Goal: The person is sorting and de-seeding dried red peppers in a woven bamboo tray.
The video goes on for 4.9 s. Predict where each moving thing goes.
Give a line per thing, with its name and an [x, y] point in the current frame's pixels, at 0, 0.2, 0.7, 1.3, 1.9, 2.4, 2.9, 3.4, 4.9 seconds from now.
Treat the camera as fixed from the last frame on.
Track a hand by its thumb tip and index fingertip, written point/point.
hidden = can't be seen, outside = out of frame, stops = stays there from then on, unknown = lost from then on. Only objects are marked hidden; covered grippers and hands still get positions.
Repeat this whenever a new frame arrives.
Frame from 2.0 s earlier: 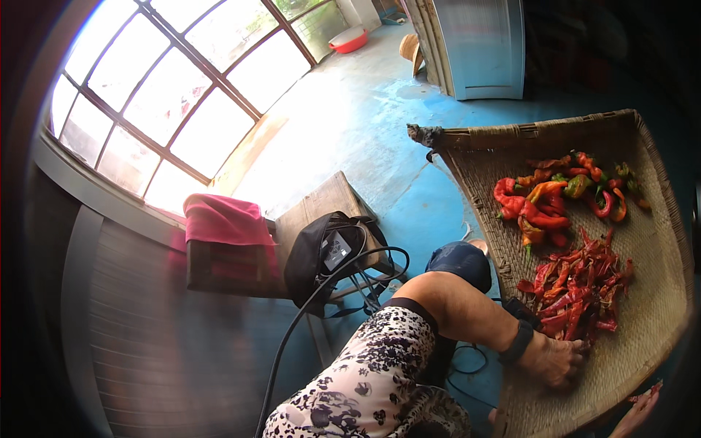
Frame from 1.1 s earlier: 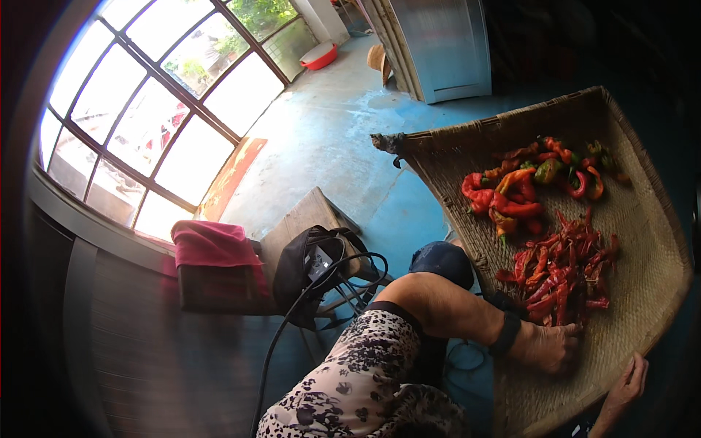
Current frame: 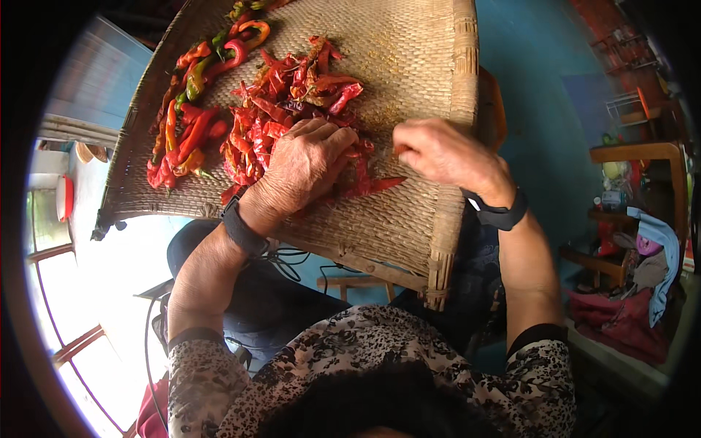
pile of dried red peppers: [290, 109] [290, 109] [290, 109] [290, 109] [308, 129] [323, 148] [332, 147] stops
dried red pepper scrap: [401, 148] [449, 95] hidden hidden hidden hidden hidden hidden hidden
wrinkled dried red pepper: [360, 148] [358, 146] [363, 127] [470, 66] hidden hidden hidden hidden hidden
left hand: [343, 155]/[351, 141] [347, 156]/[351, 140] [352, 141]/[352, 130] [355, 134]/[354, 127] [300, 82]/[284, 61] [375, 121]/[378, 101] [361, 157]/[370, 138] [370, 150]/[385, 132] [350, 137]/[356, 126]
right hand: [401, 151]/[407, 152] [442, 96]/[447, 100] [387, 124]/[390, 101] [472, 61]/[474, 68] [469, 79]/[472, 66] [396, 121]/[387, 90] [379, 144]/[367, 114] [371, 153]/[364, 132] [438, 85]/[437, 69]

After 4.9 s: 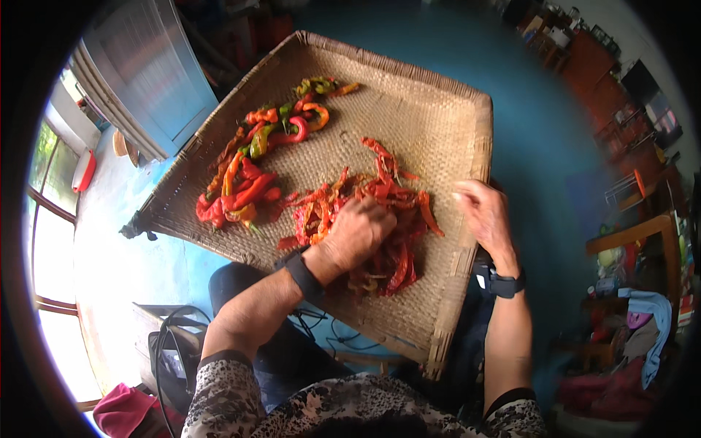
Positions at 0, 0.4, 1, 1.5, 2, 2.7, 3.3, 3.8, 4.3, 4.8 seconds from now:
dried red pepper: hidden [405, 202] [364, 159] [378, 166] [386, 163] [418, 202] hidden hidden hidden hidden
orange-red dried pepper: hidden hidden hidden hidden hidden hidden hidden [405, 197] [524, 179] hidden
left hand: [382, 230]/[388, 222] [395, 207]/[395, 199] [364, 171]/[365, 170] [375, 180]/[376, 175] [392, 176]/[388, 174] [406, 219]/[404, 208] [363, 208]/[370, 204] [392, 209]/[391, 197] [347, 232]/[348, 214] [368, 191]/[368, 188]
right hand: [458, 197]/[458, 184] [401, 213]/[404, 201] [511, 183]/[518, 172] [407, 216]/[407, 199] [501, 170]/[496, 171] [413, 206]/[411, 198] [513, 183]/[520, 171] [394, 206]/[398, 190] [526, 176]/[527, 174] [404, 216]/[403, 197]

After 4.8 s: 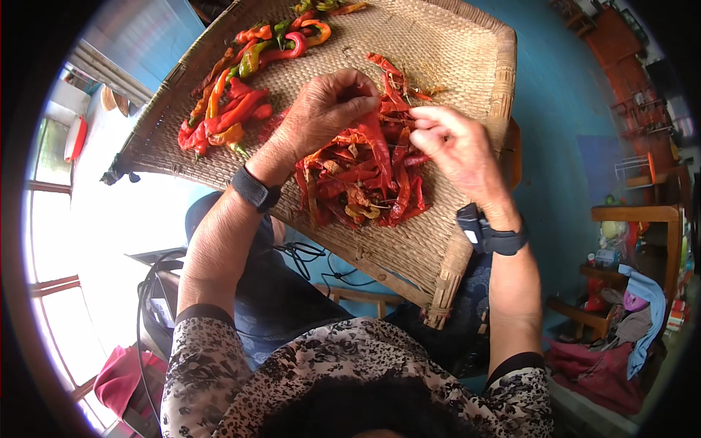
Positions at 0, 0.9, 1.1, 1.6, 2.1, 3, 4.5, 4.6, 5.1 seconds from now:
broad dried red pepper: hidden [379, 117] [356, 88] [350, 72] [375, 71] [537, 133] hidden hidden hidden
short dried red pepper: hidden hidden hidden hidden hidden hidden [372, 88] [401, 104] [552, 105]
left hand: [376, 103]/[376, 101] [375, 114]/[378, 104] [389, 112]/[390, 106] [376, 98]/[379, 89] [382, 107]/[378, 109] [296, 117]/[302, 110] [382, 119]/[382, 115] [401, 139]/[401, 130] [360, 151]/[373, 113]
right hand: [416, 133]/[416, 114] [508, 116]/[516, 100] [424, 119]/[425, 98] [531, 97]/[523, 93] [498, 123]/[503, 107] [541, 126]/[545, 129] [512, 124]/[518, 108] [462, 132]/[464, 112] [546, 109]/[546, 103]

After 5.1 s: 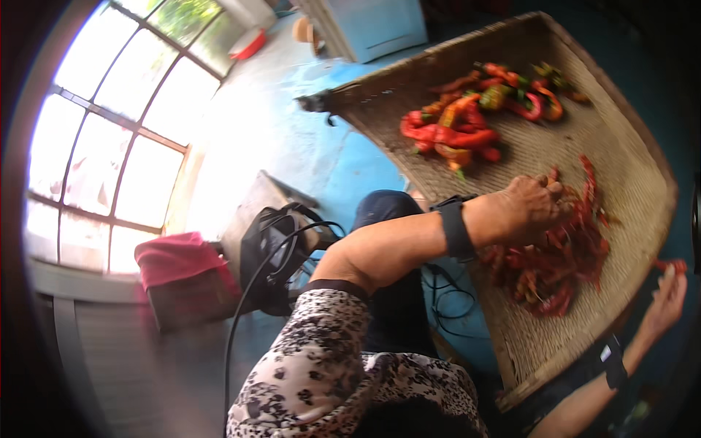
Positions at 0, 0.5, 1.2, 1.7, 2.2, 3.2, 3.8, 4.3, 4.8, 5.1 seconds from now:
pile of dried red peppers: [548, 252] [548, 252] [548, 252] [548, 252] [548, 252] [548, 252] [548, 252] [548, 252] [546, 226] [543, 234]
pale yellow dried pepper: hidden hidden [593, 220] [600, 233] [661, 278] hidden hidden hidden hidden hidden
flat dark red dried pepper: hidden hidden [558, 189] [565, 227] [559, 204] hidden [678, 270] hidden hidden hidden
left hand: [539, 233]/[562, 207] [532, 219]/[535, 208] [556, 182]/[568, 178] [572, 223]/[578, 219] [565, 205]/[572, 202] [567, 200]/[575, 193] [567, 211]/[587, 202] [568, 228]/[575, 225] [545, 269]/[553, 263] [545, 270]/[553, 264]

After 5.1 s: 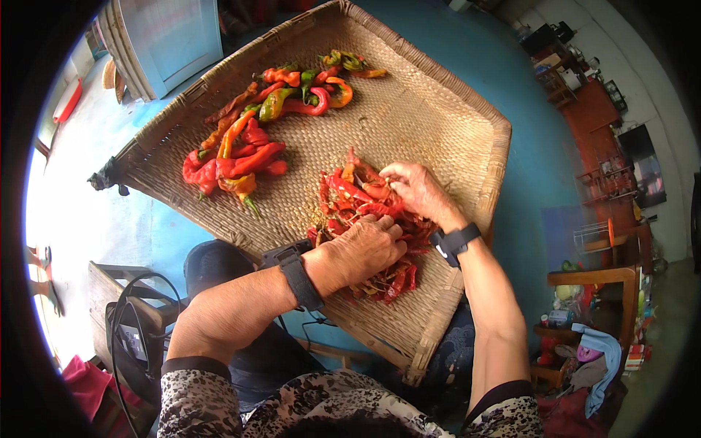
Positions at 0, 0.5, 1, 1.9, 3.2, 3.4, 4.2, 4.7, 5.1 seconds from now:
long orange-red dried pepper: [445, 212] [451, 205] [477, 205] hidden hidden hidden hidden hidden hidden
curved dried red pepper: hidden hidden hidden hidden [515, 207] [500, 226] hidden hidden hidden
small dried red pepper: hidden hidden hidden hidden [446, 216] [446, 216] [445, 217] [523, 212] hidden
left hand: [385, 257]/[393, 248] [378, 260]/[392, 247] [377, 256]/[396, 247] [368, 258]/[391, 246] [372, 255]/[391, 245] [377, 254]/[390, 245] stops
right hand: [396, 182]/[386, 173] [463, 194]/[464, 190] [501, 201]/[499, 203] [514, 204]/[519, 199] [531, 215]/[529, 214] [518, 218]/[525, 213] [449, 217]/[450, 212] [512, 219]/[518, 209] [438, 204]/[437, 181]

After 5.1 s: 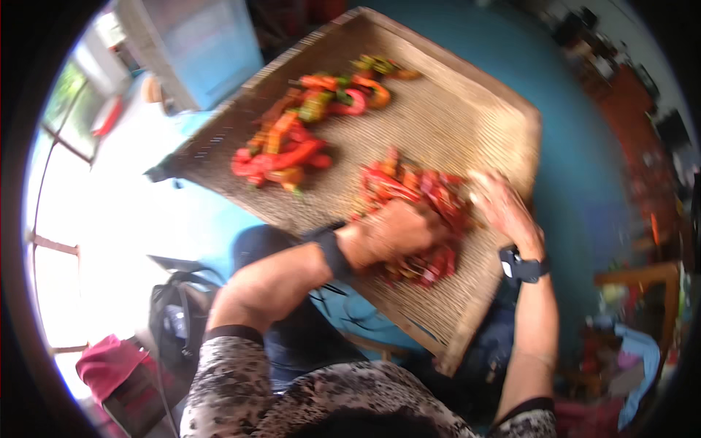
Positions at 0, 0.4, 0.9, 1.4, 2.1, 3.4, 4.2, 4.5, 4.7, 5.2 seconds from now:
pointed dried red pepper: hidden hidden hidden [446, 198] [434, 163] [451, 196] hidden hidden hidden hidden
slender dried red pepper: hidden hidden hidden hidden hidden hidden hidden hidden [446, 204] [517, 177]
left hand: [425, 241]/[440, 230] [442, 291]/[460, 274] [413, 237]/[426, 224] [434, 202]/[435, 192] [424, 164]/[425, 163] [448, 198]/[453, 200] [423, 214]/[441, 207] [428, 207]/[434, 205] [431, 200]/[434, 193] [432, 184]/[437, 167]
right hand: [480, 196]/[478, 174] [471, 200]/[462, 183] [499, 198]/[500, 190] [526, 205]/[533, 189] [477, 196]/[473, 191] [470, 211]/[473, 201] [538, 213]/[544, 206] [470, 224]/[470, 205] [467, 230]/[466, 218] [535, 200]/[527, 194]

